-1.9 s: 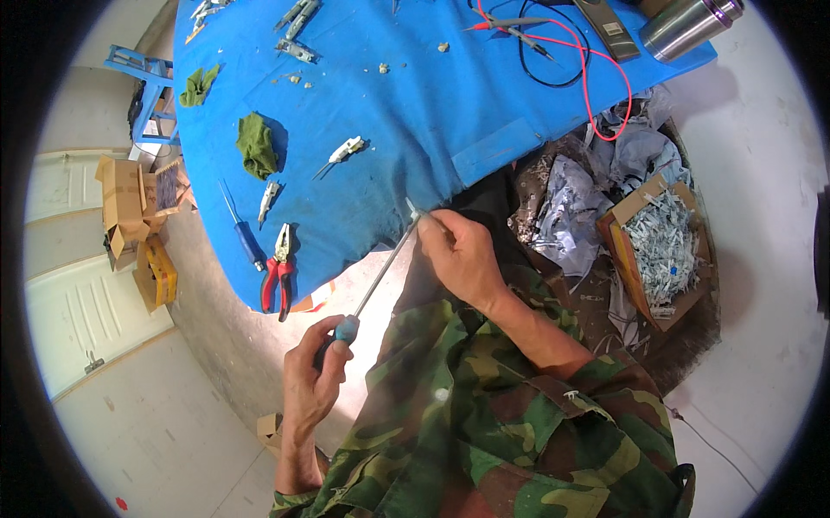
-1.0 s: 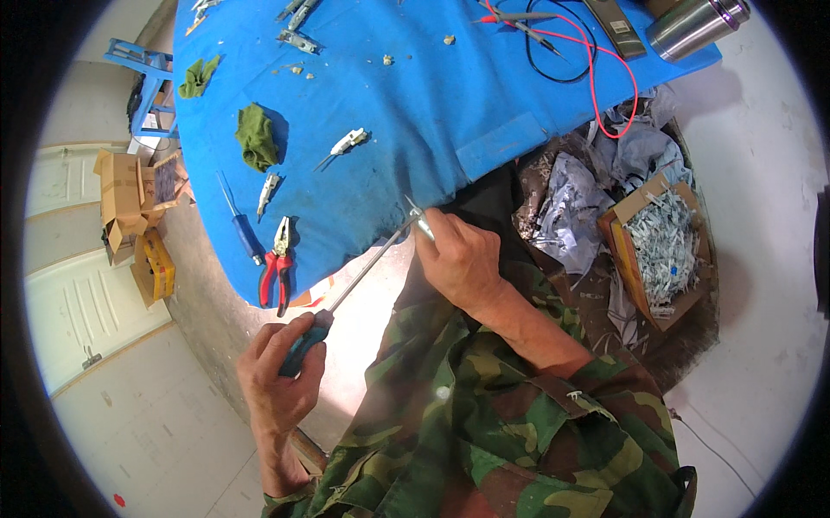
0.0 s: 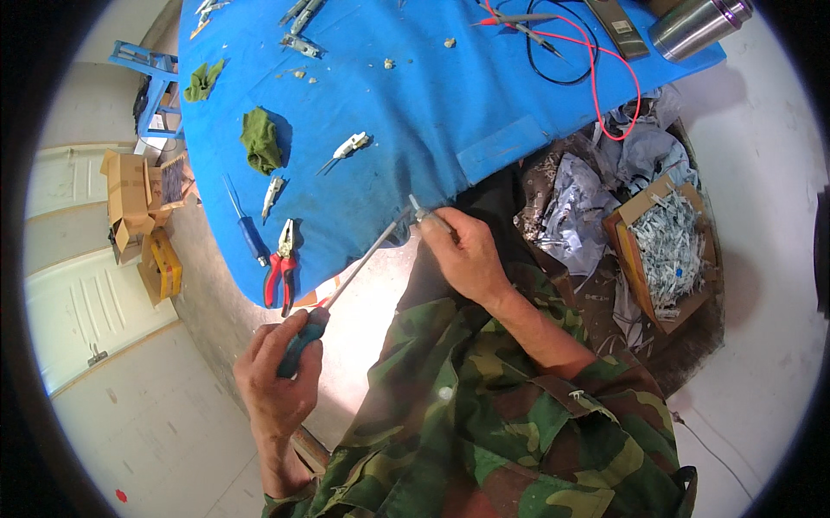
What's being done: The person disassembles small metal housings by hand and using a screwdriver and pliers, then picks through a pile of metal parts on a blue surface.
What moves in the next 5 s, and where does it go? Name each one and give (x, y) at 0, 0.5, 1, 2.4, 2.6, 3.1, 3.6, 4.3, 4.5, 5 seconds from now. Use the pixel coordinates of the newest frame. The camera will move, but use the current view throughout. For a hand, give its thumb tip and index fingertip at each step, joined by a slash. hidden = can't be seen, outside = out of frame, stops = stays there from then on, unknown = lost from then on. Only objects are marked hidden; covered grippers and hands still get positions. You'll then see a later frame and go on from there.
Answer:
teal-handled screwdriver: (326, 310) (322, 255) (331, 202) (322, 206) stops
red-and-black pliers: (281, 264) (281, 264) (281, 264) (281, 264) (281, 264) (281, 264) (278, 264) (279, 290) (304, 308) (393, 300)
small grey metal housing: (431, 223) (451, 229) (452, 244) (416, 273) (415, 277) (415, 279) (439, 244) (438, 252) stops
left hand: (308, 344)/(299, 314) (312, 292)/(298, 267) (337, 241)/(326, 214) (388, 267)/(380, 267) (385, 272)/(379, 272) (385, 272)/(376, 266) (302, 272)/(284, 264) (291, 328)/(282, 311) (335, 346)/(336, 314) (408, 335)/(400, 295)
right hand: (425, 225)/(423, 230) (467, 218)/(439, 243) (463, 221)/(440, 268) (413, 291)/(415, 266) (413, 291)/(417, 271) (414, 294)/(415, 272) (451, 236)/(428, 258) (451, 239)/(429, 269) (451, 240)/(427, 268) (460, 243)/(436, 267)

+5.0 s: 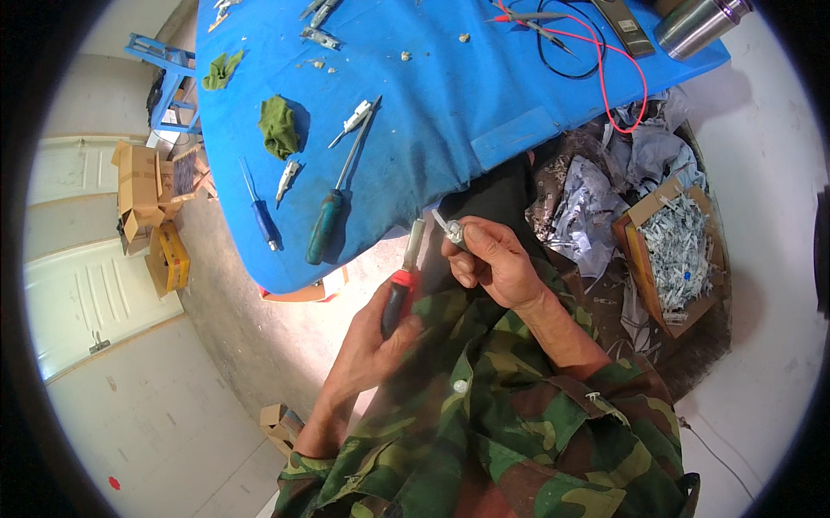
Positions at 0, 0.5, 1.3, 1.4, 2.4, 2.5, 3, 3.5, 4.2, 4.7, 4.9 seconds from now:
red-and-black pliers: (405, 278) (412, 276) (408, 288) (404, 287) (391, 291) (391, 292) (395, 296) (380, 292) (391, 296) stops
small grey metal housing: (456, 234) (449, 235) (448, 243) (446, 244) (434, 248) (433, 249) (437, 254) (445, 232) (430, 250) (428, 254) (427, 256)
left hand: (418, 319)/(411, 281) (416, 311)/(411, 279) (409, 321)/(407, 292) (403, 315)/(403, 288) (389, 322)/(387, 293) (390, 324)/(388, 294) (393, 320)/(395, 303) (389, 318)/(388, 304) (403, 325)/(385, 287) (400, 331)/(391, 297) (400, 331)/(392, 300)
right hand: (473, 226)/(448, 250) (462, 228)/(444, 252) (458, 240)/(443, 259) (456, 242)/(441, 259) (437, 262)/(439, 238) (439, 262)/(441, 238) (441, 268)/(439, 245) (441, 245)/(442, 221) (435, 254)/(422, 266) (434, 255)/(422, 272) (432, 259)/(420, 274)

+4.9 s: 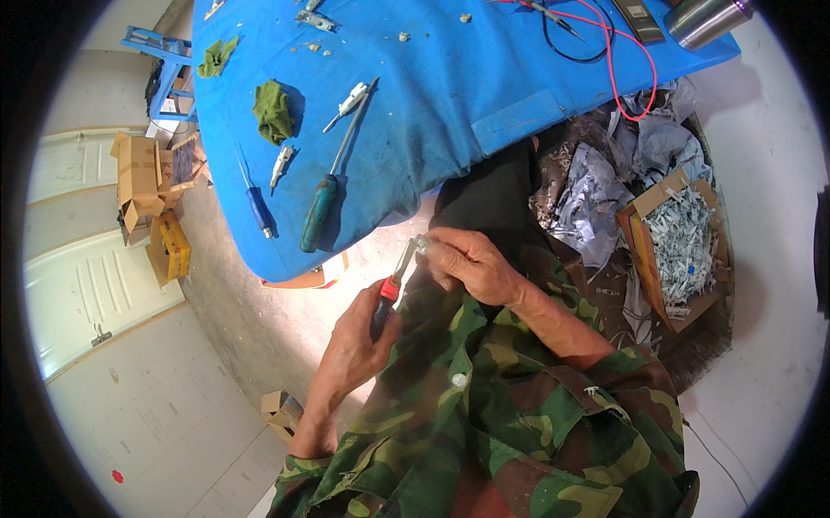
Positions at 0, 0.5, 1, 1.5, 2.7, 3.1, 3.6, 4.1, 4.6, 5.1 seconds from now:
teal-handled screwdriver: (332, 174) (332, 174) (332, 174) (332, 174) (332, 174) (313, 183) (224, 211) (240, 221) (245, 209) (257, 146)
red-and-black pliers: (390, 289) (392, 284) (374, 278) (293, 257) (274, 199) stops
small grey metal housing: (425, 243) (434, 240) (439, 235) (439, 209) (376, 152) (374, 157) (374, 158) (376, 157) stops
left hand: (397, 320)/(389, 288) (393, 307)/(390, 285) (390, 303)/(385, 286) (322, 278)/(312, 262) (332, 237)/(295, 208) (311, 238)/(291, 219) (215, 256)/(198, 232) (239, 263)/(216, 235) (247, 247)/(225, 217) (253, 141)/(236, 125)
right hand: (430, 247)/(418, 262) (446, 239)/(434, 265) (447, 235)/(433, 255) (438, 227)/(435, 195) (388, 161)/(389, 149) stops

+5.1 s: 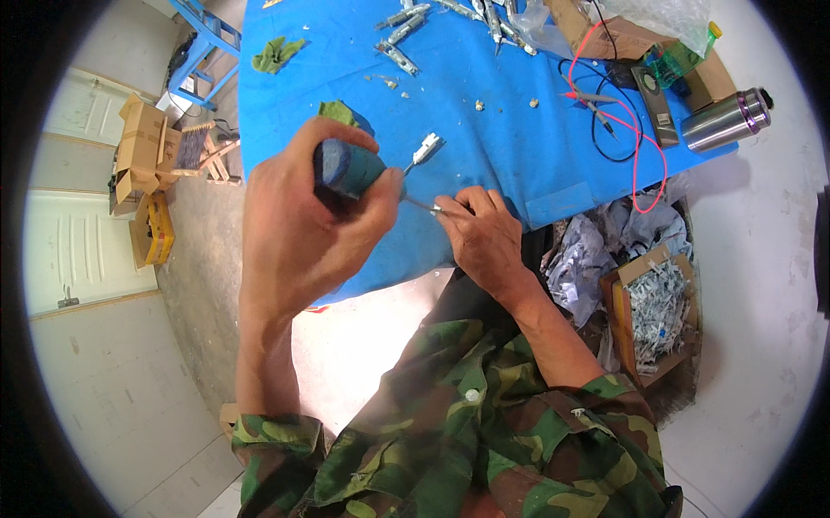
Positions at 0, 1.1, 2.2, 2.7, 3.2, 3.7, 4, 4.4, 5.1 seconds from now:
teal-handled screwdriver: (383, 184) (417, 182) (482, 159) (483, 160) (481, 160) (448, 166) (431, 165) (415, 181) (415, 189)
red-and-black pliers: (336, 226) (336, 226) (374, 255) (382, 255) (383, 253) (366, 252) (254, 248) (345, 225) (310, 245)
small grey metal housing: (449, 211) hidden (438, 228) stops
left hand: (387, 180)/(365, 155) (375, 221)/(351, 162) (383, 282)/(357, 262) (393, 282)/(368, 263) (394, 283)/(365, 261) (376, 282)/(354, 261) (286, 321)/(254, 233) (358, 287)/(305, 199) (284, 280)/(243, 237)
right hand: (445, 218)/(444, 204) (360, 206)/(365, 170) (406, 165)/(416, 167) (403, 173)/(413, 169) (400, 171)/(410, 170) (378, 187)/(390, 183) (371, 185)/(384, 180) (366, 195)/(364, 172) (354, 200)/(365, 192)

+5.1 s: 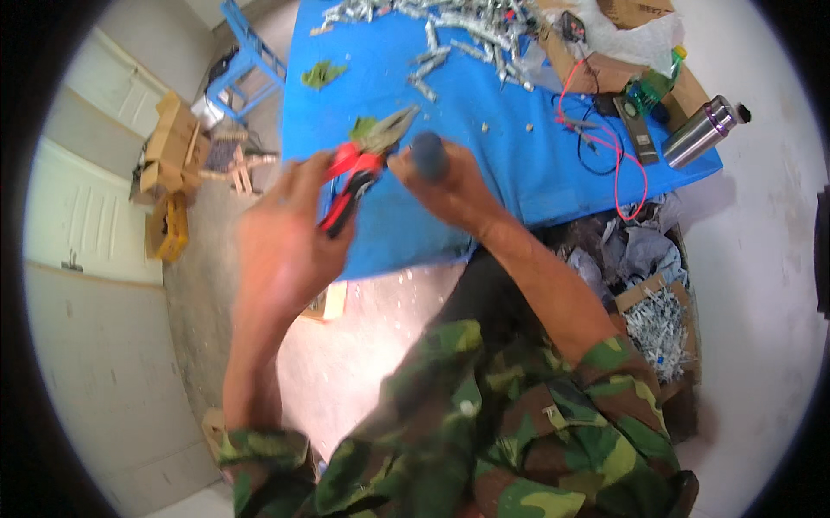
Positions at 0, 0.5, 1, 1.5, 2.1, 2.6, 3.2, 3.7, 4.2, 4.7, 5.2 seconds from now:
teal-handled screwdriver: (431, 161) (441, 137) (454, 144) (458, 150) (468, 144) (447, 138) (463, 140) (465, 140) (453, 138) (447, 143) (457, 133)
red-and-black pliers: (359, 161) (149, 64) (282, 124) (302, 138) (317, 143) (327, 97) (353, 116) (356, 121) (356, 109) (350, 73) (299, 43)
left hand: (327, 199)/(307, 156) (213, 109)/(176, 81) (313, 163)/(281, 134) (326, 176)/(298, 151) (338, 182)/(312, 151) (347, 146)/(310, 95) (366, 162)/(335, 118) (366, 169)/(337, 126) (359, 160)/(330, 99) (333, 132)/(318, 70) (320, 103)/(291, 55)
right hand: (387, 159)/(394, 158) (401, 146)/(411, 146) (408, 147)/(420, 152) (410, 158)/(422, 159) (417, 150)/(429, 153) (404, 145)/(416, 149) (416, 145)/(429, 146) (419, 145)/(430, 148) (406, 148)/(416, 150) (406, 152)/(414, 148) (413, 142)/(423, 145)

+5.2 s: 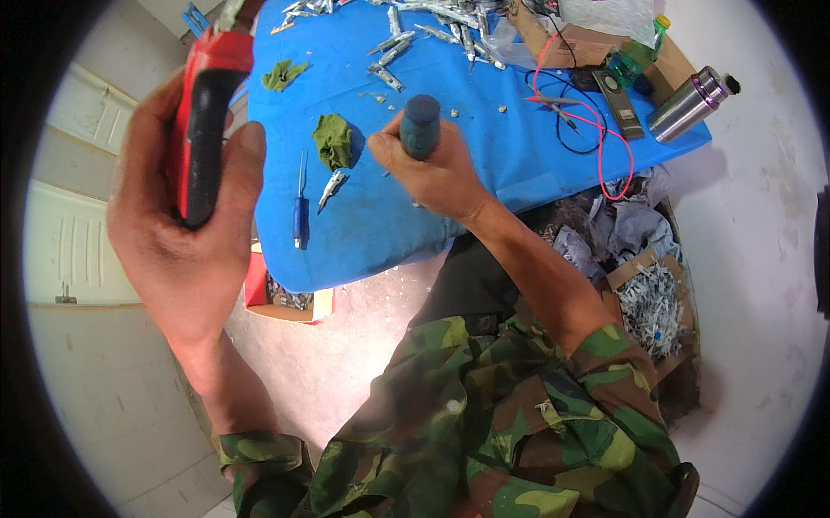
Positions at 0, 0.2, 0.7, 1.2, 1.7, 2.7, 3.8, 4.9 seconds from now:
teal-handled screwdriver: (419, 131) (427, 133) (430, 136) (437, 133) (421, 140) (451, 134) (480, 151) (505, 158)
red-and-black pliers: (218, 67) (249, 96) (270, 112) (289, 116) (300, 115) (310, 142) (338, 211) (347, 230)
small grey metal housing: (418, 203) (418, 203) (418, 203) (418, 203) (418, 203) (418, 203) (418, 203) (488, 258)
left hand: (244, 132)/(209, 84) (267, 149)/(230, 101) (279, 167)/(252, 114) (297, 171)/(268, 120) (305, 175)/(275, 120) (306, 171)/(306, 136) (360, 227)/(346, 207) (455, 280)/(455, 260)
right hand: (371, 146)/(383, 148) (377, 146)/(391, 150) (379, 148)/(392, 152) (384, 146)/(397, 150) (372, 157)/(383, 159) (389, 142)/(396, 140) (468, 165)/(469, 145) (486, 256)/(477, 255)

